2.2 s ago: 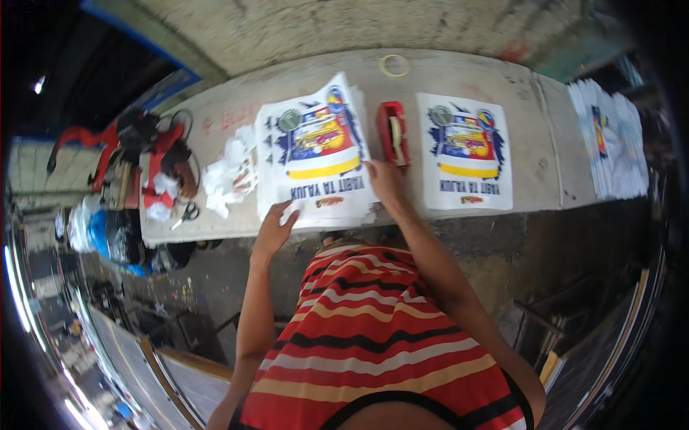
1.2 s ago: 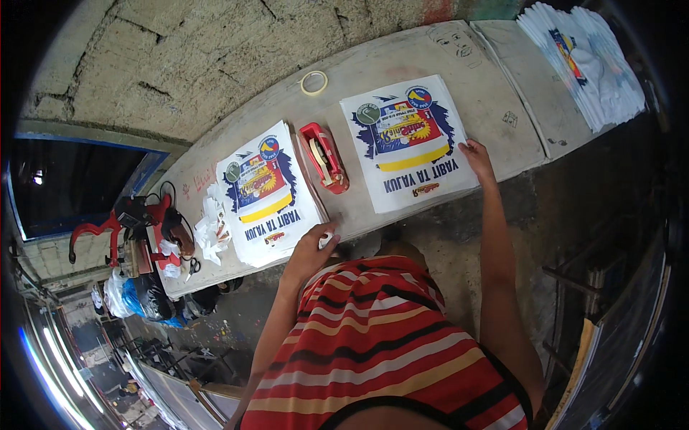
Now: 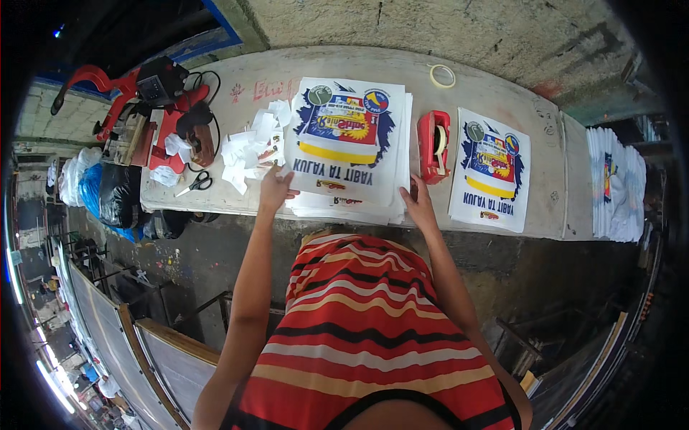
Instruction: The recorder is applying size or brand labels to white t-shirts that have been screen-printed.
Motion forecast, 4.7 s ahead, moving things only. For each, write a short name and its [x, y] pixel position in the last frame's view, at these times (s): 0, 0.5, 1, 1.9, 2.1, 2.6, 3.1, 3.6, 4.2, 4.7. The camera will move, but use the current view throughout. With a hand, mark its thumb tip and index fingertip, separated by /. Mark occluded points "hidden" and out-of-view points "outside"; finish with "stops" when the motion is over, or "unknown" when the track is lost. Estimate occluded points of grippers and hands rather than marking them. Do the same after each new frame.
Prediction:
white printed fabric sheet: [343, 140] [332, 128] [340, 132] [346, 132] stops
small paper logo label: hidden hidden hidden hidden [269, 141] [297, 164] [341, 193] [348, 182] [346, 181] [352, 181]
left hand: [289, 173]/[283, 168] [272, 157]/[277, 164] [300, 174]/[301, 183] [274, 152]/[268, 146] [267, 141]/[259, 140] [291, 157]/[297, 158] [325, 189]/[324, 192] [329, 180]/[322, 178] [326, 180]/[323, 178] [333, 188]/[342, 180]
right hand: [401, 191]/[412, 175] [398, 197]/[413, 178] [394, 201]/[414, 181] [404, 206]/[412, 188] [407, 210]/[413, 193] [345, 190]/[351, 173] [359, 199]/[359, 198] [367, 184]/[372, 183] [366, 185]/[372, 184] [368, 182]/[375, 179]

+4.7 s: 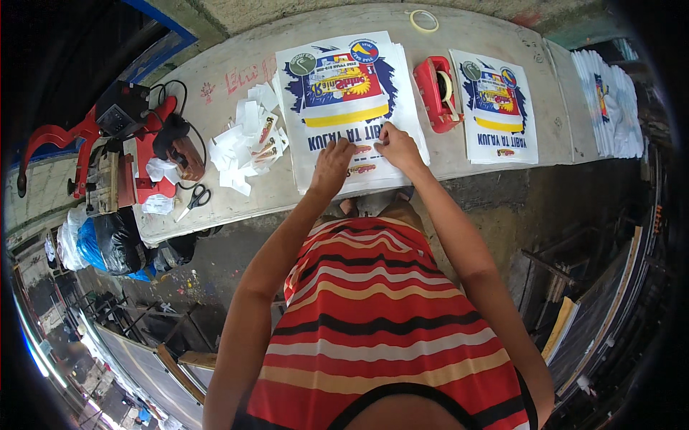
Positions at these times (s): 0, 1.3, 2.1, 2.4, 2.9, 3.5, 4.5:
short strip of masking tape: hidden [456, 116] [372, 147] [372, 143] [376, 149] [373, 147] hidden
left hand: [343, 160]/[351, 150] [359, 176]/[359, 151] [368, 176]/[366, 148] [365, 173]/[366, 145] [367, 172]/[365, 147] [364, 171]/[364, 149] [376, 168]/[374, 144]
right hand: [378, 145]/[384, 140] [459, 123]/[467, 117] [380, 147]/[381, 147] [377, 144]/[372, 131] [383, 150]/[395, 143] [379, 149]/[381, 147] [468, 92]/[472, 94]

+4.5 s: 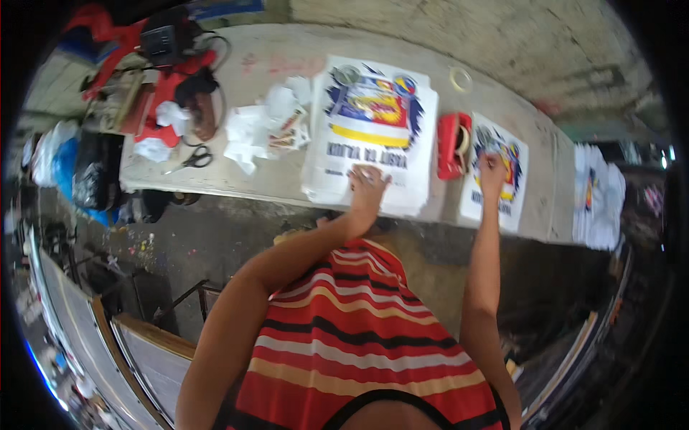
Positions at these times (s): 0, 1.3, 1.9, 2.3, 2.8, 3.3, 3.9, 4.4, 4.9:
short strip of masking tape: hidden [465, 173] [461, 193] [399, 164] [350, 172] [356, 164] hidden hidden hidden
left hand: [377, 197]/[383, 174] [382, 190]/[388, 178] [384, 204]/[387, 178] [386, 218]/[389, 183] [379, 209]/[381, 183] [385, 207]/[390, 180] [313, 199]/[301, 167] unknown
right hand: [480, 156]/[482, 159] [468, 173]/[476, 175] [464, 198]/[466, 193] [403, 166]/[404, 159] [350, 170]/[351, 166] [355, 167]/[359, 160] [358, 164]/[356, 162] [355, 157]/[354, 144] [350, 157]/[351, 146]

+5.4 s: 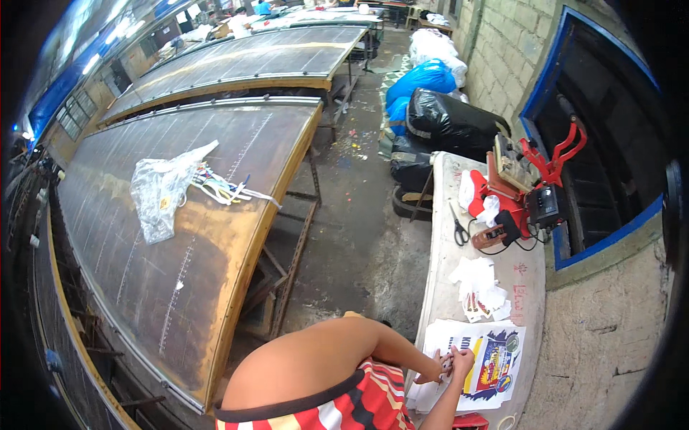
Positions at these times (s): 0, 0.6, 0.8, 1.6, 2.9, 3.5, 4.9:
white printed fabric sheet: [484, 363] [484, 363] [484, 363] [484, 363] [473, 369] [469, 380] outside
small paper logo label: [446, 365] hidden hidden hidden hidden [432, 395] outside
left hand: [411, 385]/[442, 385] [424, 386]/[449, 378] [419, 383]/[442, 380] [401, 358]/[426, 364] [407, 382]/[425, 381] [394, 393]/[410, 388] [435, 348]/[430, 343]
right hand: [453, 347]/[458, 356] [457, 345]/[461, 351] [455, 347]/[458, 352] [442, 332]/[444, 332] [438, 407]/[448, 410] [451, 422]/[453, 422] outside

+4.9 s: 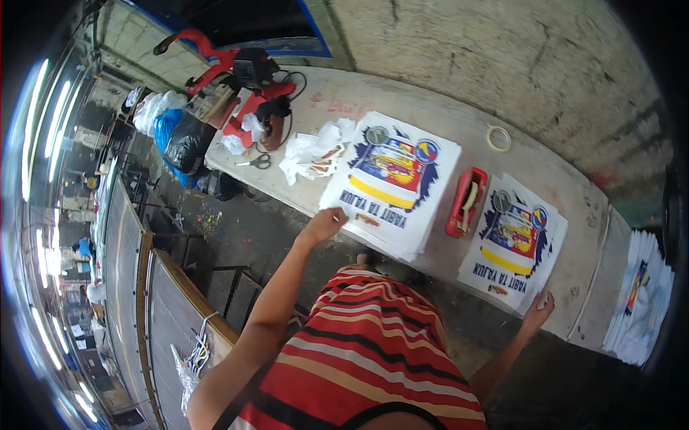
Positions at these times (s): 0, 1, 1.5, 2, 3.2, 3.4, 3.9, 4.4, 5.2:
small paper logo label: hidden hidden [324, 153] [329, 178] [375, 219] stops
left hand: [347, 219]/[343, 222] [346, 159]/[336, 155] [319, 156]/[321, 156] [340, 188]/[347, 190] [358, 215]/[355, 209] [357, 217]/[355, 213] [355, 218]/[354, 215] [350, 224]/[368, 221] [367, 249]/[381, 224]
right hand: [539, 294]/[550, 292] [409, 242]/[408, 235] [394, 216]/[395, 209] [345, 186]/[346, 185] [390, 229]/[396, 232] [390, 229]/[395, 233] [389, 229]/[393, 233] [383, 229]/[394, 227] [473, 230]/[481, 229]

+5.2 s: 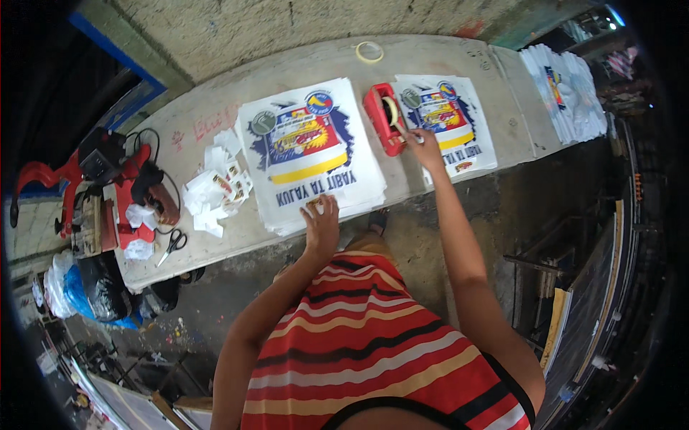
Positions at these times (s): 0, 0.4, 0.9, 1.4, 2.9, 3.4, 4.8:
short strip of masking tape: [403, 129] [400, 127] [406, 135] [373, 182] hidden hidden hidden
short strip of masking tape: hidden hidden hidden hidden [406, 130] [410, 139] [304, 210]
left hand: [335, 227]/[329, 196] [334, 227]/[329, 196] [332, 224]/[328, 197] [336, 223]/[336, 194] [335, 223]/[342, 194] [333, 224]/[340, 196] [361, 226]/[357, 210]
right hand: [408, 136]/[411, 131] [404, 134]/[405, 132] [409, 144]/[416, 137] [382, 179]/[382, 177] [406, 135]/[407, 130] [410, 145]/[415, 134] [310, 206]/[309, 205]

